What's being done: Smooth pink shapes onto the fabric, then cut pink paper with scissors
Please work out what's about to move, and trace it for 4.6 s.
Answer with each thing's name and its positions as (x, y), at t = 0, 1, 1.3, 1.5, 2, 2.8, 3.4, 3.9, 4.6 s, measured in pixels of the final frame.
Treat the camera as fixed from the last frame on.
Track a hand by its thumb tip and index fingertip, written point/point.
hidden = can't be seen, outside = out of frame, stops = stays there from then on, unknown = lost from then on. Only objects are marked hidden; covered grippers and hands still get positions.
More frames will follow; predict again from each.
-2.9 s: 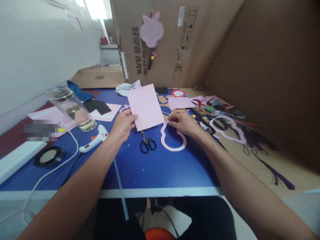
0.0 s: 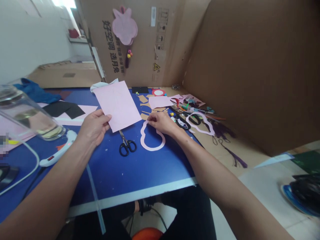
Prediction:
pink rectangular paper sheet: (118, 106) (113, 105) (114, 104) (113, 104) (113, 104) (107, 102) (106, 99) (97, 98) (99, 97)
pink gourd-shaped outline template: (153, 135) (146, 136) stops
black-handled scissors: (126, 143) (123, 141) (123, 140) (122, 141) (122, 148) (123, 151) (88, 137) (85, 133) (93, 124)
left hand: (113, 117)/(112, 111) (110, 115)/(109, 112) (111, 114)/(108, 111) (111, 113)/(108, 111) (109, 114)/(108, 111) (104, 113)/(101, 109) (106, 112)/(102, 112) (100, 112)/(92, 110) (102, 112)/(98, 111)
right hand: (150, 122)/(148, 123) (124, 147)/(128, 144) (126, 148)/(128, 144) (128, 148)/(127, 144) (129, 153)/(126, 148) (135, 156)/(126, 150) (96, 149)/(91, 135) (87, 144)/(85, 131) (106, 133)/(94, 120)

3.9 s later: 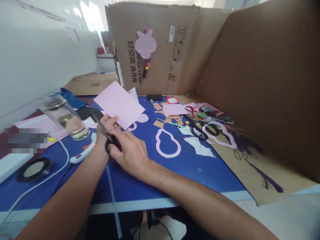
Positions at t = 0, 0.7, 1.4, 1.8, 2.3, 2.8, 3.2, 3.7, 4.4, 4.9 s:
pink rectangular paper sheet: (119, 105) (121, 104) (135, 110) (139, 111) (139, 112) (139, 112) (132, 106) (118, 104) (120, 105) (120, 105)
black-handled scissors: (109, 136) (116, 129) (164, 113) (165, 112) (166, 113) (165, 112) (165, 110) (152, 120) (146, 124) (146, 125)
left hand: (120, 117)/(114, 115) (122, 117)/(119, 116) (131, 121)/(130, 117) (135, 121)/(134, 117) (139, 122)/(137, 116) (140, 124)/(139, 119) (136, 119)/(133, 115) (129, 114)/(125, 108) (131, 116)/(128, 111) (131, 115)/(128, 110)
right hand: (110, 146)/(108, 134) (125, 137)/(117, 125) (157, 118)/(160, 112) (157, 119)/(161, 112) (157, 119)/(162, 112) (157, 119)/(161, 112) (156, 117)/(160, 112) (146, 126)/(148, 123) (138, 130)/(142, 128) (138, 130)/(141, 128)

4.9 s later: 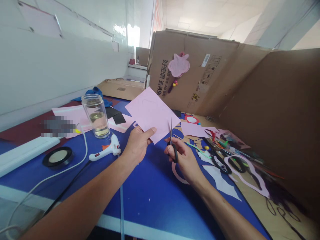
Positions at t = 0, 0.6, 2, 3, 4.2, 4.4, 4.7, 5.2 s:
pink rectangular paper sheet: (151, 115) (152, 115) (146, 110) (147, 114) (142, 109) (135, 105) (132, 102) (138, 103)
black-handled scissors: (171, 140) (172, 139) (222, 125) (204, 129) (188, 133) (190, 133) (195, 131) (201, 129)
left hand: (162, 127)/(156, 121) (161, 127)/(156, 120) (155, 126)/(149, 114) (156, 126)/(152, 118) (149, 122)/(145, 113) (145, 118)/(139, 108) (141, 116)/(135, 103) (146, 117)/(140, 106)
right hand: (166, 145)/(164, 142) (165, 145)/(164, 142) (218, 122)/(211, 123) (200, 129)/(194, 127) (184, 137)/(180, 134) (186, 135)/(182, 133) (190, 133)/(186, 132) (197, 130)/(192, 128)

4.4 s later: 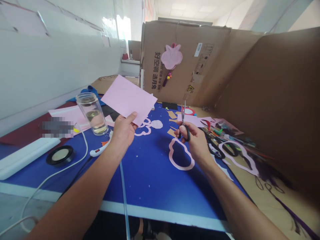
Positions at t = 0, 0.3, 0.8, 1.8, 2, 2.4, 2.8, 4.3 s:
pink rectangular paper sheet: (129, 101) (125, 97) (131, 98) (133, 100) (134, 100) (140, 106) (143, 107) (146, 109)
black-handled scissors: (183, 123) (187, 121) (193, 119) (244, 108) (243, 108) (183, 123) (173, 129) (174, 129)
left hand: (139, 112)/(133, 103) (135, 110)/(129, 99) (140, 112)/(134, 102) (141, 114)/(136, 103) (143, 114)/(137, 104) (148, 117)/(143, 110) (151, 119)/(147, 111) (152, 121)/(149, 113)
right hand: (179, 126)/(176, 124) (182, 123)/(179, 123) (189, 120)/(185, 119) (244, 107)/(232, 109) (241, 107)/(230, 109) (179, 125)/(176, 124) (168, 132)/(166, 130) (168, 132)/(167, 129)

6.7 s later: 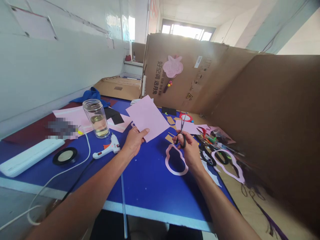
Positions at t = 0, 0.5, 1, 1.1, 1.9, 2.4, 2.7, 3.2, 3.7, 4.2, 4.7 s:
black-handled scissors: (181, 132) (180, 133) (182, 132) (184, 131) (190, 128) (189, 129) (186, 130) stops
right hand: (177, 134)/(175, 132) (176, 135)/(174, 132) (178, 134)/(177, 132) (180, 134)/(178, 131) (186, 131)/(183, 129) (185, 131)/(182, 129) (183, 133)/(180, 130) (181, 133)/(179, 131) stops

